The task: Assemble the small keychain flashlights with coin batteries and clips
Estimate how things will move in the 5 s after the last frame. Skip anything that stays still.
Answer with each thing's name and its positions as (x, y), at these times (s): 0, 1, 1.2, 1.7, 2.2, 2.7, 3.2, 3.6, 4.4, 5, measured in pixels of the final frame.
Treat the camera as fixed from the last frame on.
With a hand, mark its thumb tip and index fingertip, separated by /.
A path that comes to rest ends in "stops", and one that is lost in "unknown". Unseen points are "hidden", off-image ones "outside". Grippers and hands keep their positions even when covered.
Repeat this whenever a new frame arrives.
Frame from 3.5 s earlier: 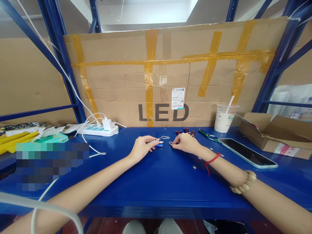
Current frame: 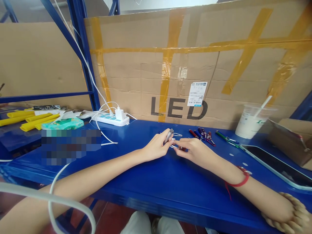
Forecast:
silver mini flashlight body: (169, 136) (172, 140) (172, 139) (168, 136) (164, 134) (162, 134) (167, 139) (170, 142) (168, 137) (170, 139)
silver carabiner clip: (175, 147) (177, 135) (177, 135) (178, 135) (178, 136) (174, 135) (175, 141) (177, 144) (176, 141) (178, 140)
left hand: (174, 140)/(171, 142) (178, 141)/(173, 149) (177, 138)/(173, 145) unknown
right hand: (175, 147)/(175, 153) (180, 137)/(177, 138) (180, 139)/(178, 142) (179, 139)/(182, 147) (178, 139)/(179, 147) (177, 135)/(175, 144) (175, 145)/(175, 148) (178, 148)/(187, 153) (177, 145)/(175, 146) (177, 144)/(184, 152)

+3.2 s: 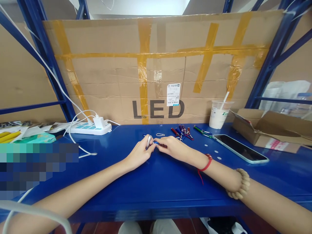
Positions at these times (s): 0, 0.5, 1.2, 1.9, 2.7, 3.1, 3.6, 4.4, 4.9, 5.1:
silver mini flashlight body: (149, 142) (152, 144) (149, 140) (150, 141) (147, 138) (147, 138) (149, 140) (149, 139) (145, 137) (145, 137)
silver carabiner clip: (157, 142) (159, 144) (158, 142) (158, 142) (156, 138) (156, 138) (158, 143) (158, 140) (156, 135) (155, 134)
left hand: (156, 143)/(150, 146) (157, 145)/(153, 149) (154, 140)/(149, 144) (155, 141)/(153, 144) (152, 138)/(150, 141) (153, 137)/(150, 142) (154, 141)/(151, 144) (155, 140)/(151, 143) stops
right hand: (157, 146)/(157, 149) (160, 149)/(168, 152) (159, 145)/(157, 147) (157, 145)/(165, 151) (157, 140)/(156, 146) (157, 140)/(151, 136) (157, 146)/(156, 147) (156, 142)/(162, 150) (157, 137)/(159, 145) (157, 137)/(157, 143)

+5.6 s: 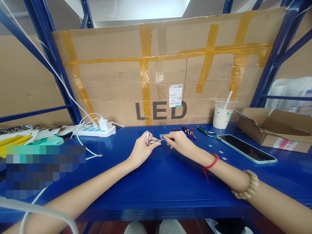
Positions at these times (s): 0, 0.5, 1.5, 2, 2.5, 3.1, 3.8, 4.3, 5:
silver mini flashlight body: (147, 138) (149, 140) (158, 143) (158, 145) (155, 140) (150, 139) stops
silver carabiner clip: (163, 137) (165, 149) stops
small silver flashlight end cap with ring: hidden hidden (161, 140) (159, 141) (159, 136) (158, 153) (162, 149) hidden hidden
left hand: (160, 141)/(150, 141) (165, 142)/(152, 142) (160, 143)/(160, 150) (159, 145)/(165, 146) (157, 139)/(157, 146) (155, 137)/(153, 144) (155, 136)/(153, 143) (157, 136)/(155, 143) (156, 134)/(154, 141)
right hand: (163, 137)/(167, 147) (161, 141)/(158, 143) (164, 138)/(164, 140) (160, 141)/(164, 146) (162, 135)/(158, 134) (158, 157)/(155, 153) (164, 152)/(160, 151) (160, 148)/(160, 146) (164, 138)/(168, 141)

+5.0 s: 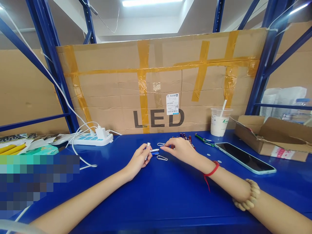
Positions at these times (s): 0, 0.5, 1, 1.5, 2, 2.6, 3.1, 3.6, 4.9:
silver mini flashlight body: (147, 148) (149, 151) (148, 152) (148, 151) (150, 147) (148, 149) (147, 149) (147, 150) (154, 152)
small silver flashlight end cap with ring: hidden (173, 147) (173, 147) (173, 147) hidden hidden hidden hidden (159, 144)
silver coin battery: hidden (212, 176) (213, 178) (211, 174) (175, 155) (157, 148) (155, 150) (155, 152) hidden
left hand: (153, 143)/(151, 150) (154, 144)/(153, 152) (154, 144)/(153, 151) (154, 144)/(153, 151) (156, 144)/(155, 151) (152, 144)/(152, 154) (157, 149)/(152, 153) (158, 151)/(152, 153) (155, 148)/(155, 159)
right hand: (162, 147)/(165, 150) (188, 165)/(192, 161) (216, 187)/(205, 171) (212, 182)/(201, 170) (178, 156)/(173, 158) (162, 154)/(156, 148) (157, 154)/(154, 149) (158, 156)/(153, 151) (160, 144)/(160, 144)

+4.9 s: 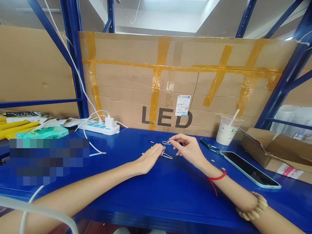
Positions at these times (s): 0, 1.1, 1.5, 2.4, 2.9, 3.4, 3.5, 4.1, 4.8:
silver mini flashlight body: (163, 149) (167, 154) (168, 158) (163, 155) (164, 153) (163, 152) (163, 153) (162, 152) (159, 148)
small silver flashlight end cap with ring: (169, 141) (171, 153) (171, 157) (167, 155) (167, 153) (167, 152) (167, 152) (167, 152) (165, 146)
left hand: (164, 145)/(163, 155) (166, 154)/(171, 158) (167, 158)/(171, 162) (163, 155)/(165, 159) (165, 152)/(167, 156) (164, 152)/(167, 156) (164, 152)/(166, 156) (164, 152)/(165, 155) (162, 148)/(166, 148)
right hand: (169, 141)/(168, 142) (170, 151)/(172, 155) (174, 156)/(176, 167) (165, 156)/(166, 165) (166, 152)/(167, 162) (166, 148)/(167, 162) (166, 148)/(167, 162) (165, 146)/(168, 161) (166, 146)/(167, 151)

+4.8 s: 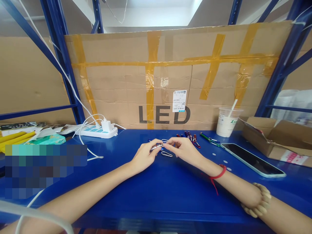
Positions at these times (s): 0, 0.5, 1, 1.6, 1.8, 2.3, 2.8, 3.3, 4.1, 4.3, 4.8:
silver mini flashlight body: (156, 147) (157, 149) (160, 153) (159, 152) (158, 151) (158, 151) (158, 150) (159, 157) (160, 157) (159, 155) (158, 152)
small silver flashlight end cap with ring: (162, 145) (163, 148) (165, 152) (164, 151) (163, 149) (163, 149) (163, 147) (164, 157) (165, 157) (164, 155) (164, 151)
left hand: (160, 147)/(164, 146) (163, 149)/(164, 147) (164, 153)/(165, 159) (162, 152)/(163, 160) (163, 150)/(164, 156) (163, 150)/(165, 154) (163, 150)/(165, 152) (163, 158)/(165, 162) (163, 157)/(167, 162) (162, 156)/(166, 161) (162, 153)/(166, 150)
right hand: (163, 144)/(165, 149) (164, 146)/(165, 147) (166, 149)/(167, 152) (166, 150)/(166, 152) (164, 148)/(166, 151) (164, 149)/(165, 150) (164, 146)/(165, 149) (164, 155)/(167, 160) (163, 154)/(167, 164) (164, 152)/(167, 163) (164, 147)/(167, 157)

